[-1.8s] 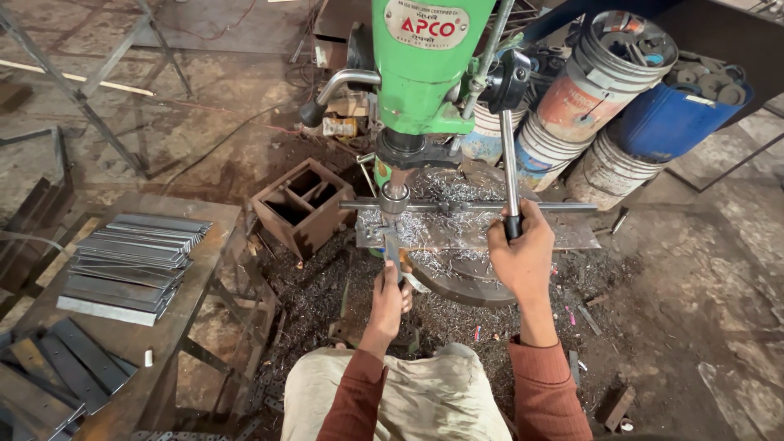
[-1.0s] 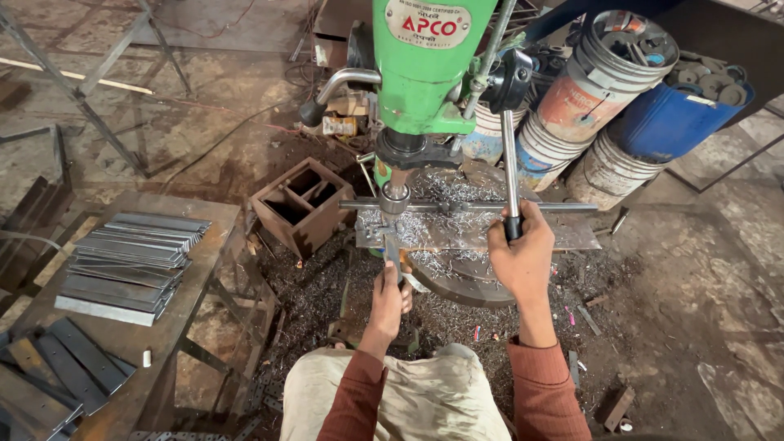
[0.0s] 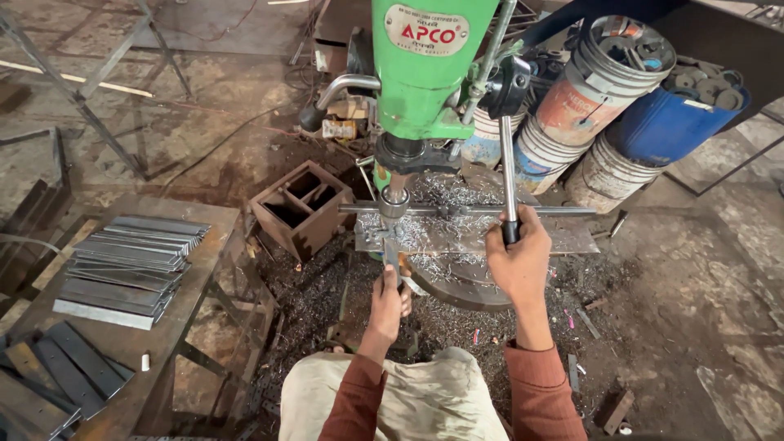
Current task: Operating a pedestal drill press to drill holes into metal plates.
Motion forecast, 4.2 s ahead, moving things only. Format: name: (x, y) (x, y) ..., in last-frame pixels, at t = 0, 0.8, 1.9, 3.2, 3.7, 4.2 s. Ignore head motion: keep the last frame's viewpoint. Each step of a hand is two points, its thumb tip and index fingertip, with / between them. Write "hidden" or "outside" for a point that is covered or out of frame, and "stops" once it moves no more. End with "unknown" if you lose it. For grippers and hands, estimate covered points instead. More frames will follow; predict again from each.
narrow steel plate: (391, 251) (391, 252) (391, 251) (389, 251) (392, 265) (391, 285)
left hand: (387, 267)/(407, 276) (389, 267)/(408, 276) (391, 266)/(411, 276) (388, 267)/(406, 275) (394, 284)/(411, 292) (388, 322)/(387, 319)
right hand: (496, 228)/(501, 220) (496, 227)/(501, 220) (495, 226)/(499, 219) (490, 220)/(498, 219) (497, 219)/(526, 221) (493, 222)/(519, 224)

